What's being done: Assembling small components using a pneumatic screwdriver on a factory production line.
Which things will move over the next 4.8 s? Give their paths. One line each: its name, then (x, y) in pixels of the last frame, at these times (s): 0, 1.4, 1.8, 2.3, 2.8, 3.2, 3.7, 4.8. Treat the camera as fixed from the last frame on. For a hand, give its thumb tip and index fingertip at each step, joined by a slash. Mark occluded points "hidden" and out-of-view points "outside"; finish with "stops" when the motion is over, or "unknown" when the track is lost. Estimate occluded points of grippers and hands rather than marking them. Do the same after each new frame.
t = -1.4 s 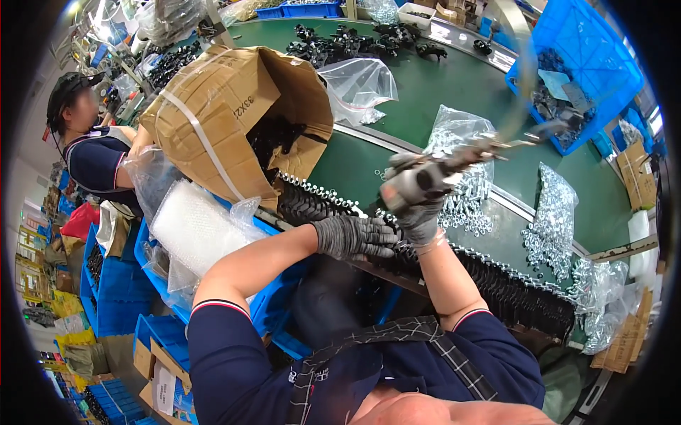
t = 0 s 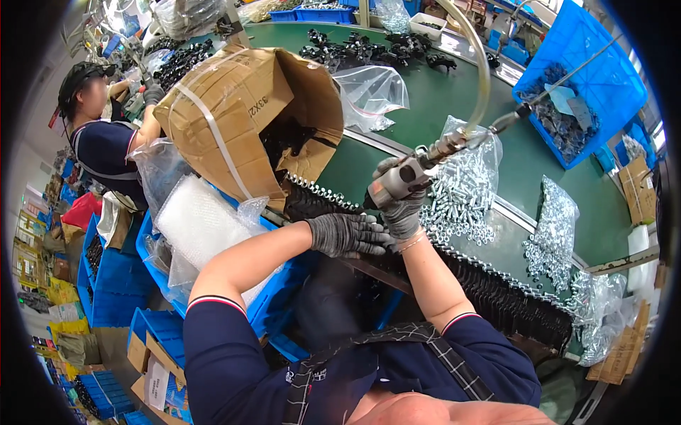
pneumatic screwdriver: (402, 178) (380, 165) (358, 159) (382, 159) (368, 161) (359, 160) (357, 156) (361, 153)
left hand: (359, 256)/(386, 248) (351, 250)/(374, 241) (355, 249)/(378, 241) unknown
right hand: (375, 183)/(395, 160) (351, 172)/(369, 145) (333, 171)/(349, 141) (355, 165)/(375, 135) (343, 172)/(360, 144) (335, 172)/(350, 145) (334, 165)/(351, 134) (332, 163)/(352, 140)

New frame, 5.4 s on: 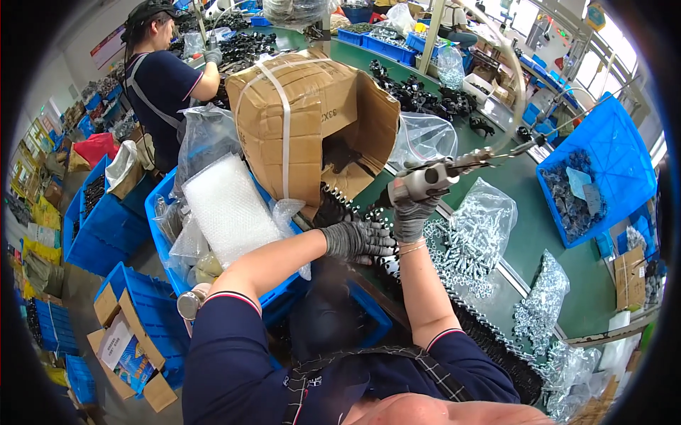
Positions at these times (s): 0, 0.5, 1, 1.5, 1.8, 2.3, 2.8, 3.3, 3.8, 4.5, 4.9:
pneumatic screwdriver: (422, 183) (396, 181) (408, 168) (392, 176) (391, 170) (375, 163) (360, 146) (344, 138) (510, 189) (603, 273) (607, 375)
right hand: (393, 182)/(422, 168) (371, 185)/(396, 169) (380, 172)/(403, 154) (365, 181)/(384, 164) (364, 174)/(383, 156) (351, 171)/(373, 150) (339, 164)/(358, 143) (324, 155)/(342, 137) (491, 201)/(509, 183) (604, 278)/(601, 270) (617, 366)/(620, 356)

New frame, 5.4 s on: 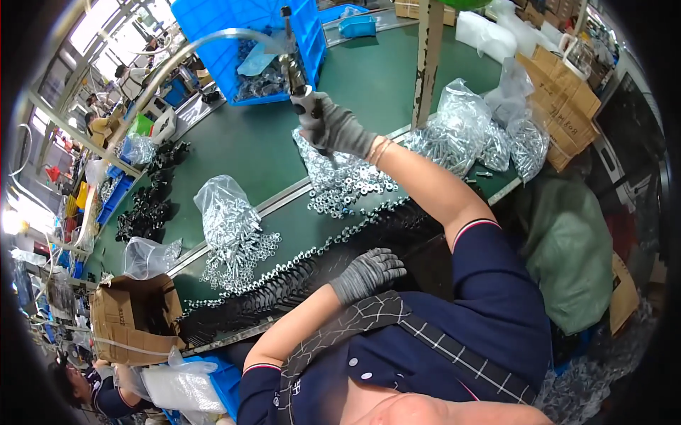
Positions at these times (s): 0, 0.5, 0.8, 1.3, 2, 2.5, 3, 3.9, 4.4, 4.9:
pneumatic screwdriver: (309, 114) (351, 121) stops
row of black brackets with bolts: (319, 271) (319, 271) (319, 271) (339, 276) (319, 298) (300, 305) (290, 305) (268, 303) (260, 302) (270, 291)
left hand: (390, 281)/(404, 270) (418, 260)/(439, 243) (449, 238)/(466, 219) (462, 227)/(475, 212) (435, 237)/(445, 223) (391, 259)/(398, 247) (354, 278)/(360, 268) (318, 236)/(306, 223) (323, 237)/(310, 218) (357, 283)/(360, 276)
right hand: (305, 110)/(303, 109) (444, 164)/(445, 153) (462, 181)/(464, 174) (447, 183)/(449, 177) (418, 201)/(414, 189) (375, 221)/(374, 208) (339, 236)/(337, 222) (317, 241)/(314, 225) (321, 239)/(319, 217) (344, 236)/(342, 227)

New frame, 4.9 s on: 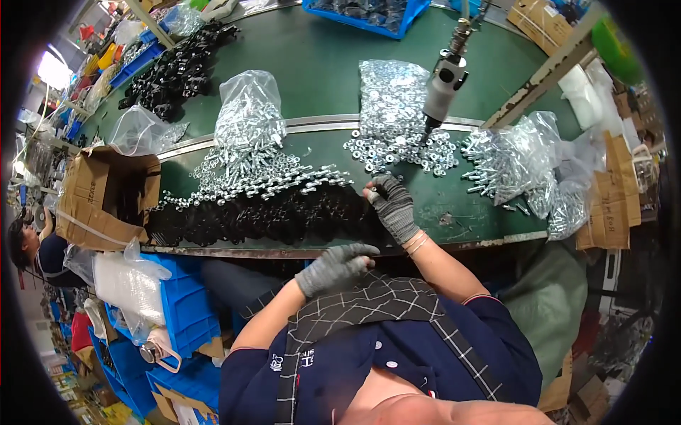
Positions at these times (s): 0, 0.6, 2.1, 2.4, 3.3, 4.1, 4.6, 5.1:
pneumatic screwdriver: (444, 88) (444, 88) (444, 88) (444, 88) (444, 88) (444, 88) (440, 88) (457, 137)
black metal bracket: hidden (388, 230) (370, 221) (373, 223) (392, 198) stops
silver bolt: hidden hidden (386, 223) (387, 224) hidden hidden (404, 198) (403, 195)
left hand: (362, 252)/(367, 246) (395, 246)/(399, 230) (364, 222)/(381, 218) (371, 224)/(387, 220) (393, 195)/(395, 194) (396, 197)/(398, 197) (394, 196)/(395, 191) (395, 196)/(398, 197)
right hand: (368, 195)/(371, 185) (411, 211)/(406, 203) (394, 230)/(397, 219) (398, 225)/(393, 224) (405, 180)/(408, 175) (406, 203)/(410, 196) (436, 108)/(448, 95) (424, 148)/(438, 114)

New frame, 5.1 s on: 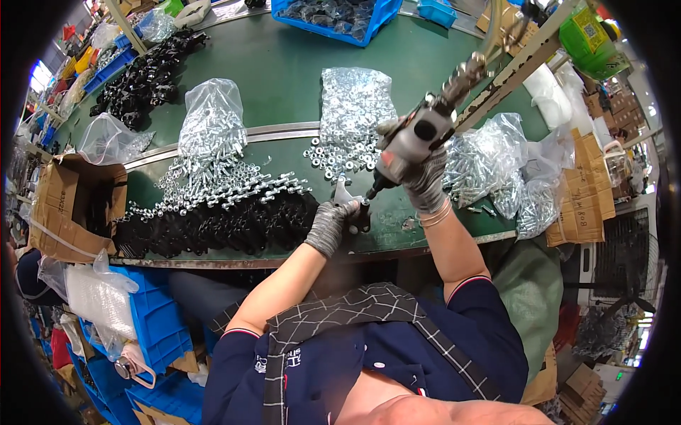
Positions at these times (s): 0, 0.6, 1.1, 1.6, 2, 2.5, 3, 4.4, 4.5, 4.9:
pneumatic screwdriver: (415, 140) (406, 161) (434, 137) (412, 112) (422, 73) stops
black metal bracket: (352, 206) (351, 205) (202, 313) hidden hidden hidden hidden hidden hidden hidden
black metal bracket: hidden hidden (313, 218) (313, 218) (316, 226) (325, 221) (333, 211) (346, 212) stops
silver bolt: hidden hidden hidden hidden hidden hidden (416, 186) (355, 226) (352, 233) (351, 242)
left hand: (356, 204)/(360, 204) (358, 201)/(363, 206) (208, 325)/(208, 313) (317, 242)/(302, 210) (310, 236)/(323, 211) (311, 230)/(324, 207) (325, 220)/(325, 209) (337, 225)/(346, 210) (334, 230)/(344, 221) (332, 237)/(345, 231)
right hand: (382, 153)/(396, 119) (376, 177)/(391, 140) (418, 150)/(426, 122) (392, 129)/(409, 102) (446, 185)/(445, 176) (431, 172)/(429, 164) (415, 186)/(416, 176) (361, 233)/(365, 222) (362, 238)/(365, 227) (363, 250)/(364, 241)

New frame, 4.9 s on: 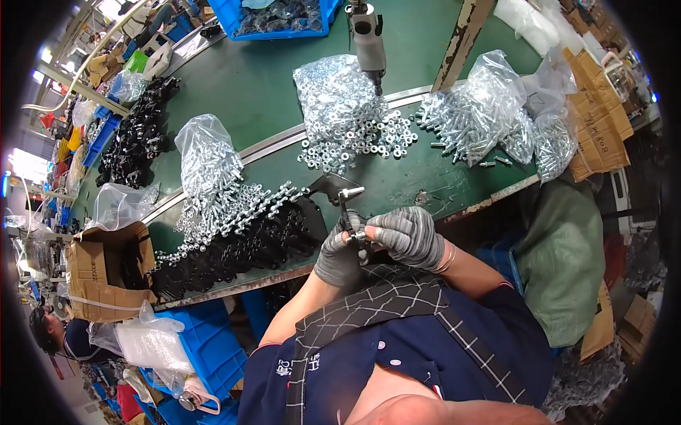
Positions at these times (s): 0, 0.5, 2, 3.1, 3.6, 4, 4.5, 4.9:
pneumatic screwdriver: (367, 40) (367, 40) (367, 40) (362, 36) (383, 130) (378, 162) (397, 76) (374, 92)
black metal bracket: (345, 210) (358, 202) (358, 197) (361, 196) (364, 195) (363, 193) hidden hidden
silver bolt: (359, 235) (371, 201) hidden (380, 194) hidden hidden hidden hidden
left hand: (342, 234)/(355, 224) (361, 202)/(370, 196) (369, 191)/(373, 189) (370, 191)/(373, 188) (370, 191)/(374, 187) (368, 192)/(374, 191) (303, 303)/(300, 290) (348, 199)/(320, 146)
right hand: (374, 240)/(371, 232) (400, 176)/(397, 168) (382, 199)/(381, 192) (355, 71)/(353, 40) (368, 157)/(374, 109) (363, 182)/(368, 138) (379, 102)/(393, 71) (361, 110)/(379, 74)

